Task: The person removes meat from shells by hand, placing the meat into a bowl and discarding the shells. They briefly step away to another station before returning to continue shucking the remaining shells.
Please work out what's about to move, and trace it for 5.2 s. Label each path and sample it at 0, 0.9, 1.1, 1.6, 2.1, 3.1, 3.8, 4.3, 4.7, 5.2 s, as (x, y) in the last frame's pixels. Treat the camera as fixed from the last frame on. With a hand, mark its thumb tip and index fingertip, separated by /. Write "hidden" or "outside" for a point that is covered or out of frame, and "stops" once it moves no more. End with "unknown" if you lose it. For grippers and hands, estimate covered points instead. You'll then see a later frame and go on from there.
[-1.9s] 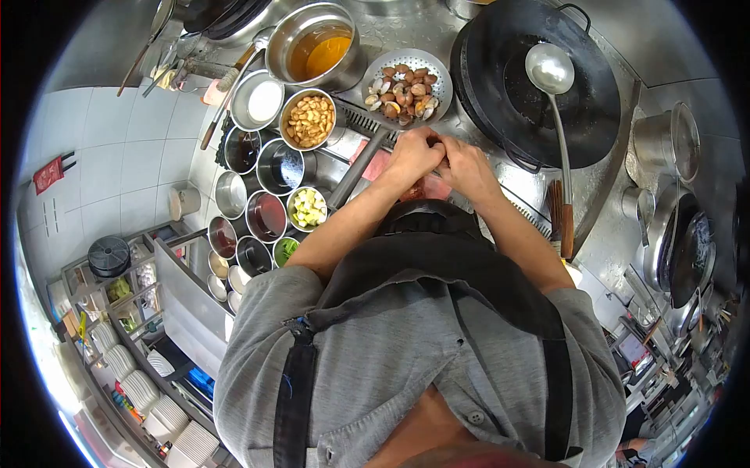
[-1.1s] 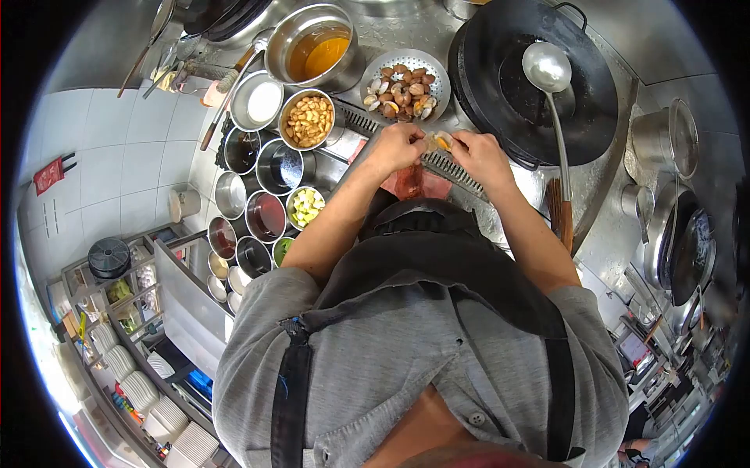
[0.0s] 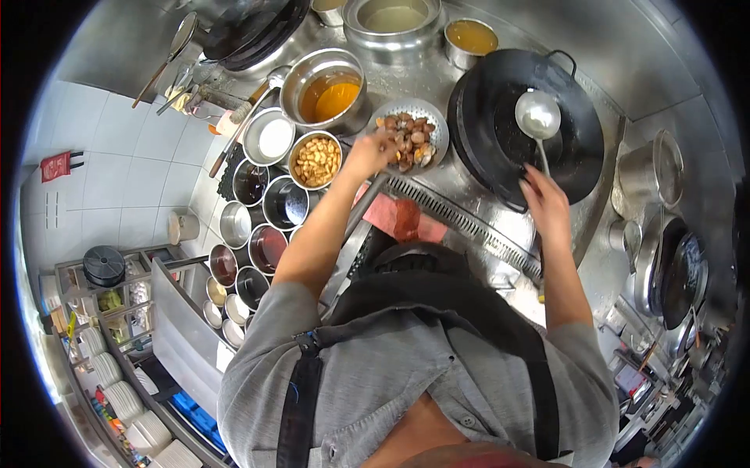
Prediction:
small brown clam: hidden hidden hidden hidden (389, 141) (436, 179) (440, 177) (437, 182) (447, 186) (445, 185)
left hand: (396, 145)/(393, 132) (368, 153)/(367, 149) (375, 143)/(370, 139) (390, 138)/(382, 131) (398, 142)/(388, 135) (434, 180)/(438, 169) (437, 180)/(439, 168) (439, 182)/(440, 177) (436, 181)/(432, 180) (432, 187)/(431, 185)
right hand: (525, 182)/(530, 164) (554, 250)/(568, 233) (557, 254)/(572, 237) (561, 244)/(573, 232) (534, 215)/(539, 204) (442, 185)/(443, 176) (443, 184)/(446, 174) (441, 195)/(442, 178) (454, 183)/(453, 173) (456, 179)/(462, 181)

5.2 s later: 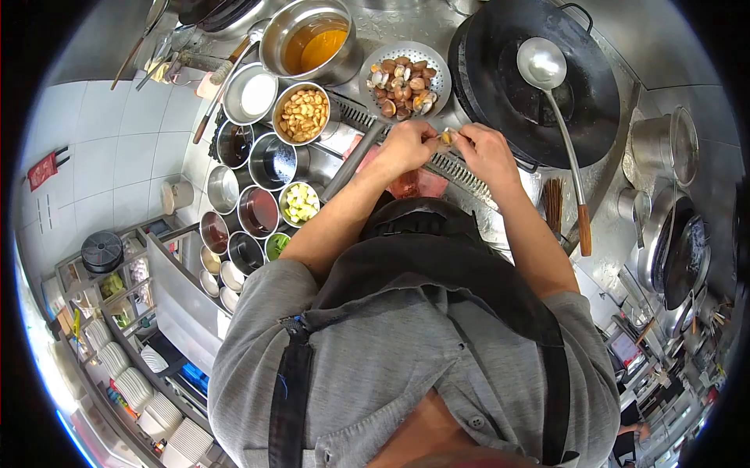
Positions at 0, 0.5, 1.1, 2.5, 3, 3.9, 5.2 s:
left hand: (431, 140)/(429, 137) (445, 136)/(449, 128) (382, 105)/(374, 94) (388, 69)/(385, 59) (376, 96)/(379, 91) (433, 124)/(442, 115) (437, 134)/(444, 119)
right hand: (458, 132)/(465, 133) (463, 136)/(462, 151) (456, 131)/(457, 117) (448, 86)/(452, 72) (453, 164)/(454, 151) (447, 130)/(445, 121) (447, 137)/(452, 128)

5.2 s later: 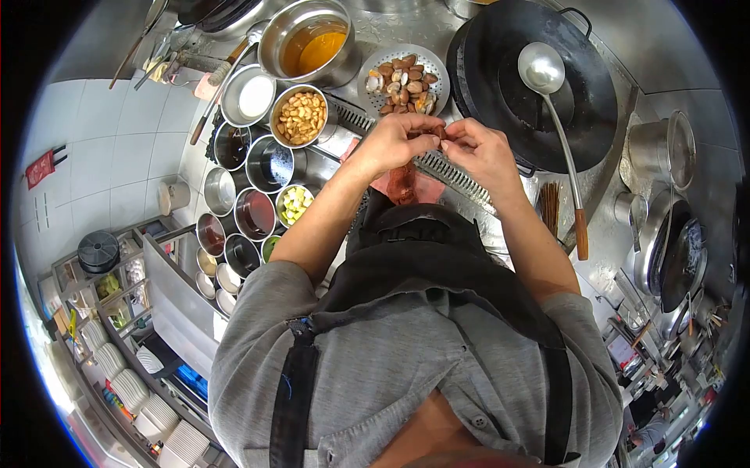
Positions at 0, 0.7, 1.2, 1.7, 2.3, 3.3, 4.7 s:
small brown clam: (442, 135) (443, 136) (440, 144) (434, 141) (441, 144) (452, 151) hidden
left hand: (435, 139)/(442, 123) (437, 142)/(446, 128) (434, 143)/(443, 137) (436, 139)/(432, 133) (432, 142)/(430, 137) (439, 146)/(444, 138) (384, 76)/(377, 68)
right hand: (445, 142)/(450, 132) (447, 147)/(452, 134) (443, 153)/(445, 135) (439, 149)/(442, 137) (441, 148)/(444, 137) (457, 148)/(456, 159) (468, 184)/(469, 173)

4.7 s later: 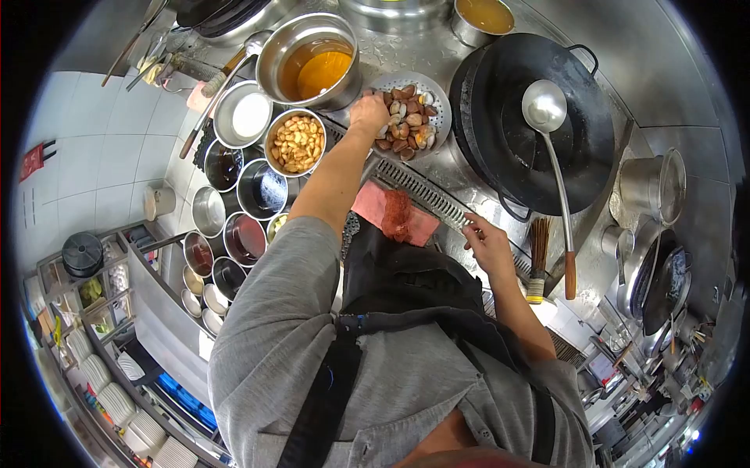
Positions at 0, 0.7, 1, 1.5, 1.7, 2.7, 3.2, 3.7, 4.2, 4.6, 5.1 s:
small brown clam: hidden hidden hidden (400, 143) (436, 188) (440, 194) (437, 192) hidden hidden hidden hidden
left hand: (385, 104)/(378, 94) (387, 82)/(381, 79) (387, 108)/(378, 103) (404, 135)/(400, 130) (436, 182)/(433, 185) (436, 193)/(436, 190) (432, 194)/(433, 188) (384, 107)/(378, 95) (387, 108)/(381, 100) (433, 177)/(435, 173) (432, 188)/(436, 179)
right hand: (466, 228)/(466, 215) (457, 227)/(457, 213) (463, 235)/(464, 223) (457, 214)/(459, 196) (439, 196)/(442, 176) (448, 193)/(447, 179) (450, 182)/(439, 180) (457, 174)/(457, 156) (460, 222)/(461, 209) (445, 192)/(448, 175) (448, 195)/(444, 180)

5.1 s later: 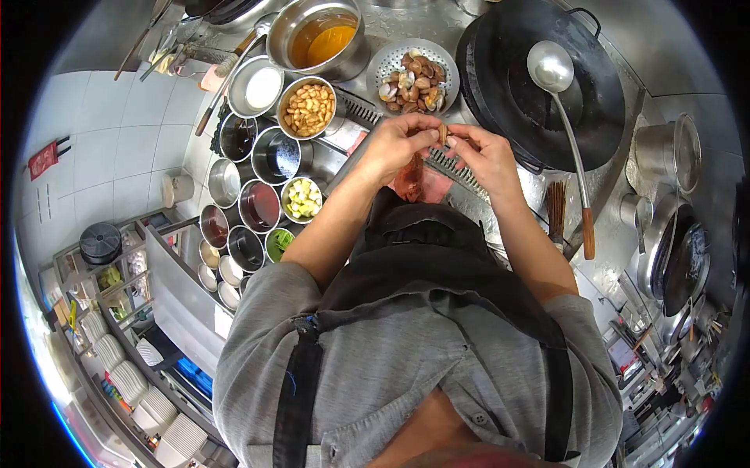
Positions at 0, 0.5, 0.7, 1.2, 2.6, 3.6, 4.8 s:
small brown clam: (443, 136) (451, 144) (449, 145) (453, 146) hidden hidden hidden
small brown clam: hidden hidden hidden hidden hidden (477, 104) (464, 112)
left hand: (437, 131)/(442, 125) (447, 143)/(450, 133) (448, 144)/(447, 136) (443, 147)/(445, 140) (392, 82)/(389, 72) (443, 95)/(441, 78) (464, 124)/(464, 102)
right hand: (453, 138)/(449, 126) (458, 144)/(454, 135) (456, 151)/(454, 136) (468, 140)/(463, 130) (476, 165)/(474, 157) (486, 94)/(477, 95) (473, 120)/(469, 106)

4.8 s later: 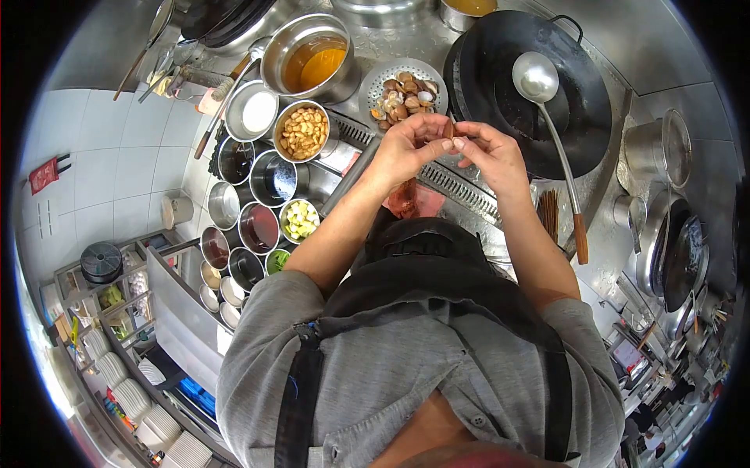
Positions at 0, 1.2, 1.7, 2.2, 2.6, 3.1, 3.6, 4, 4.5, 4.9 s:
long steel ladle with wooden handle: (559, 145) (559, 145) (559, 145) (559, 145) (559, 145) (559, 145) (559, 145) (559, 142) (548, 150) (551, 78)
small brown clam: (450, 131) (434, 151) (434, 152) (447, 152) (446, 165) (421, 105) hidden hidden hidden hidden
left hand: (450, 142)/(449, 121) (440, 153)/(438, 146) (437, 156)/(439, 149) (431, 157)/(433, 158) (430, 163)/(432, 159) (404, 109)/(406, 105) (382, 95)/(380, 88) (386, 94)/(381, 89) (369, 109)/(372, 109) (383, 128)/(383, 125)
right hand: (459, 138)/(455, 124) (439, 167)/(443, 149) (444, 159)/(443, 147) (456, 138)/(451, 132) (457, 152)/(457, 166) (437, 99)/(430, 102) (517, 163)/(521, 143) (573, 210)/(584, 189) (529, 203)/(532, 191) (536, 125)/(543, 110)

